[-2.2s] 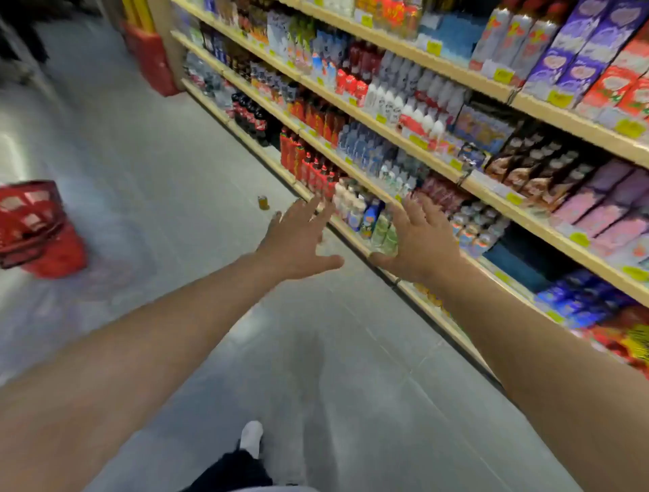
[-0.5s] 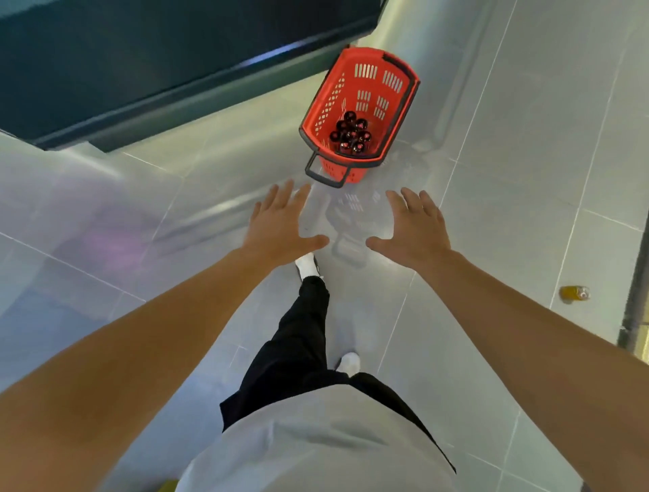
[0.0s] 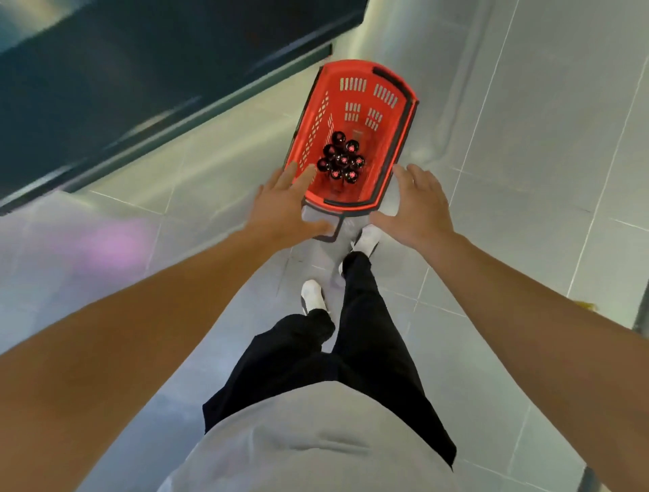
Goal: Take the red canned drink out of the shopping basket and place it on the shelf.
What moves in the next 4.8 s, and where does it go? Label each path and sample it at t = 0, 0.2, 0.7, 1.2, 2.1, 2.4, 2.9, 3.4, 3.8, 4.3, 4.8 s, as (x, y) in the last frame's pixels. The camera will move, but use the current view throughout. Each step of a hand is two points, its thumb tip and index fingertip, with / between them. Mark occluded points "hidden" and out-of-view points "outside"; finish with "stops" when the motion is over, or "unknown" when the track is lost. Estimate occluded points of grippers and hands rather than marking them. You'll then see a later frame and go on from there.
red shopping basket: (351, 137) (351, 137) (351, 137) (351, 137) (391, 132) (423, 179) (457, 363) outside outside outside outside
red drink can with black top: (331, 151) (331, 151) (331, 151) (331, 151) (362, 137) (399, 164) (448, 317) outside outside outside outside
red drink can with black top: (323, 165) (323, 165) (323, 165) (323, 165) (349, 148) (377, 167) (426, 308) outside outside outside outside
red drink can with black top: (339, 139) (339, 139) (339, 139) (339, 139) (377, 127) (422, 162) (472, 335) outside outside outside outside
red drink can with black top: (343, 161) (343, 161) (343, 161) (343, 161) (371, 154) (399, 189) (431, 338) outside outside outside outside
left hand: (331, 223)/(309, 161) (351, 156)/(324, 110) (341, 118)/(326, 90) (317, 135)/(317, 100) (353, 102)/(371, 63) (398, 115)/(452, 82) (494, 321)/(577, 340) outside outside outside outside
right hand: (368, 211)/(395, 166) (381, 158)/(405, 122) (379, 128)/(402, 114) (381, 155)/(401, 130) (419, 165)/(458, 145) (441, 227)/(502, 231) (449, 453)/outside outside outside outside outside

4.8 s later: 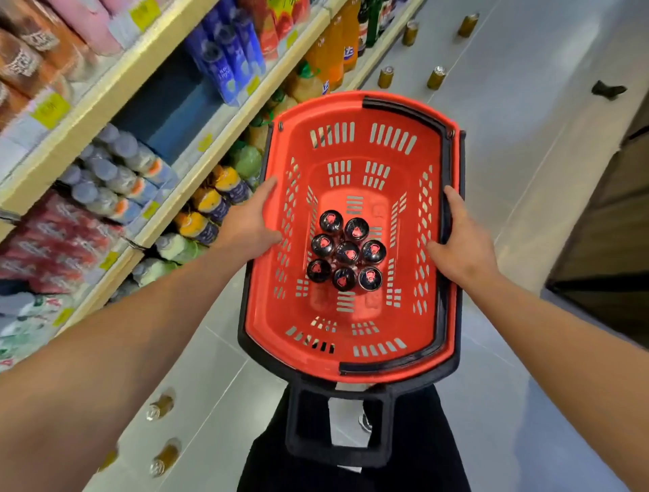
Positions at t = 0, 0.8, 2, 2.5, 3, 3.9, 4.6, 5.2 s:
red shopping basket: (355, 240) (341, 180) (310, 189) stops
red drink can with black top: (322, 246) (320, 182) (292, 194) (291, 196) stops
red drink can with black top: (318, 271) (315, 182) (282, 192) (281, 193) (281, 193) (282, 205) (271, 202) (268, 204)
red drink can with black top: (331, 221) (328, 168) (301, 184) stops
red drink can with black top: (347, 254) (336, 189) (303, 202) stops
left hand: (282, 236)/(273, 176) (292, 161)/(292, 125) (267, 171)/(276, 144) (281, 179)/(271, 163) (289, 195)/(273, 193) (289, 205)/(275, 201) (269, 193)/(257, 192) (268, 193)/(247, 191)
right hand: (421, 234)/(452, 185) (386, 179)/(404, 143) (329, 199)/(351, 181) (317, 194)/(330, 173) (320, 181)/(313, 167) (288, 190)/(283, 181) (287, 188)/(280, 180) (290, 205)/(282, 195)

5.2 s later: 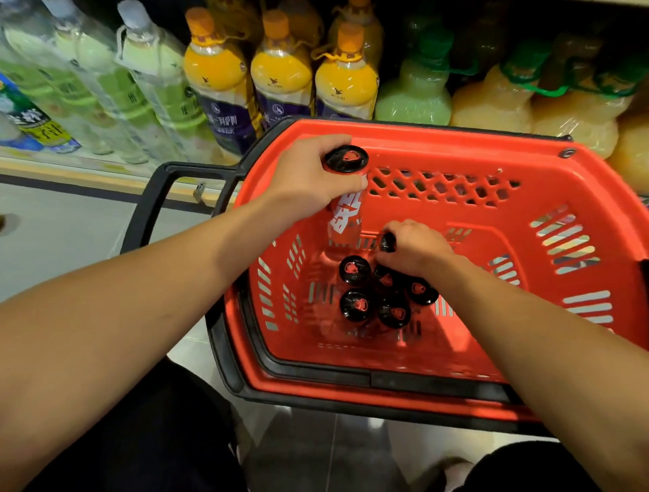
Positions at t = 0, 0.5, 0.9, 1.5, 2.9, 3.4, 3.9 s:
red drink can with black top: (385, 246) (381, 239) (402, 219) (475, 72) outside outside outside
red drink can with black top: (345, 201) (345, 201) (344, 197) (306, 48) outside outside outside
left hand: (369, 182)/(348, 141) (367, 177)/(348, 136) (368, 171)/(349, 133) outside unknown
right hand: (375, 256)/(386, 233) (387, 232)/(388, 218) (418, 214)/(418, 188) (513, 51)/outside unknown

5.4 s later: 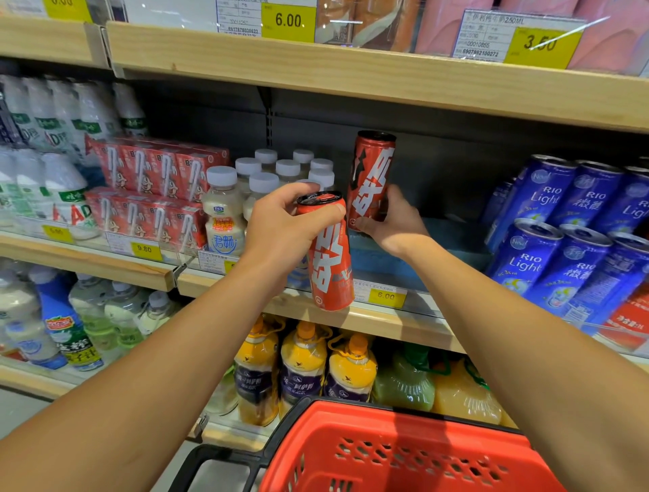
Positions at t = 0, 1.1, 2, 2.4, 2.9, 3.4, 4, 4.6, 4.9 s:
red drink can with black top: (328, 252) (376, 227) (408, 177) (401, 189) (401, 185) (389, 202) stops
left hand: (338, 202)/(317, 180) (415, 188)/(389, 162) (374, 208)/(345, 174) (364, 221)/(336, 180) (361, 223)/(342, 171) (367, 237)/(350, 188) outside/(413, 435) outside outside
right hand: (353, 217)/(372, 191) (389, 268)/(401, 219) (396, 198)/(423, 171) (388, 204)/(413, 181) (384, 221)/(409, 197) (390, 245)/(419, 208) outside/(463, 469) outside outside

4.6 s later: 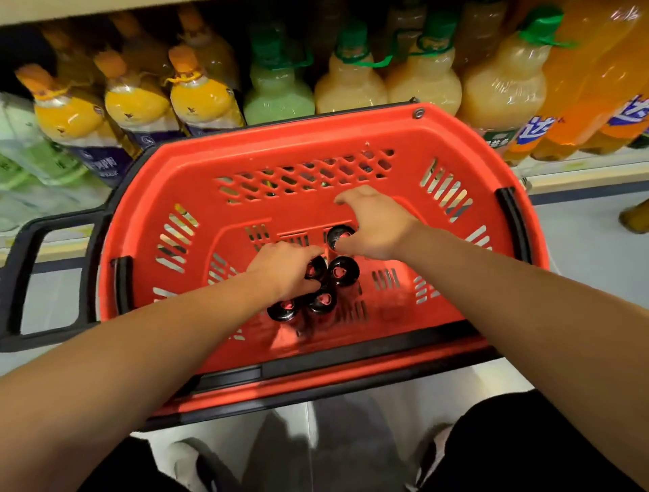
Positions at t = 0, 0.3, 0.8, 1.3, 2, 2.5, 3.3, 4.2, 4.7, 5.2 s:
red drink can with black top: (340, 238) (340, 238) (340, 238) (340, 238) (340, 238) (338, 241) (328, 209) outside hidden outside
red drink can with black top: (314, 268) (311, 267) (310, 256) (277, 205) (264, 213) (272, 228) (260, 209) outside outside outside
left hand: (316, 284)/(322, 250) (321, 284)/(317, 248) (318, 269)/(313, 246) (265, 200)/(264, 169) (276, 168)/(270, 156) (297, 206)/(285, 164) (275, 187)/(261, 158) outside outside outside
right hand: (339, 242)/(335, 196) (342, 238)/(339, 198) (342, 234)/(343, 204) (330, 224)/(329, 198) (342, 225)/(337, 203) (352, 251)/(324, 232) (340, 198)/(344, 167) outside unknown

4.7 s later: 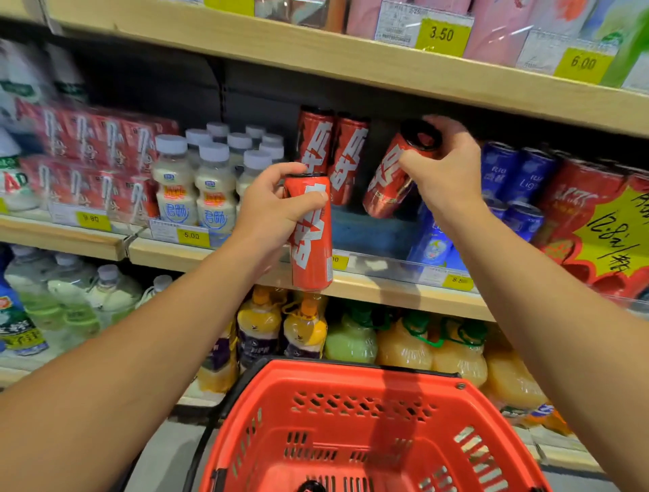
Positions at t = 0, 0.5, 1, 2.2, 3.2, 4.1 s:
red drink can with black top: (399, 170) (380, 167) (377, 167) (377, 163) (401, 195) (401, 195)
red drink can with black top: (309, 232) (309, 220) (313, 225) (313, 225) (323, 225) (411, 177)
left hand: (324, 195)/(307, 166) (320, 186)/(306, 159) (325, 191)/(309, 164) (325, 195)/(312, 168) (349, 206)/(330, 167) (421, 180)/(403, 136)
right hand: (399, 154)/(413, 123) (383, 140)/(401, 122) (363, 158)/(411, 133) (371, 171)/(406, 121) (361, 272)/(376, 228) (375, 300)/(385, 257)

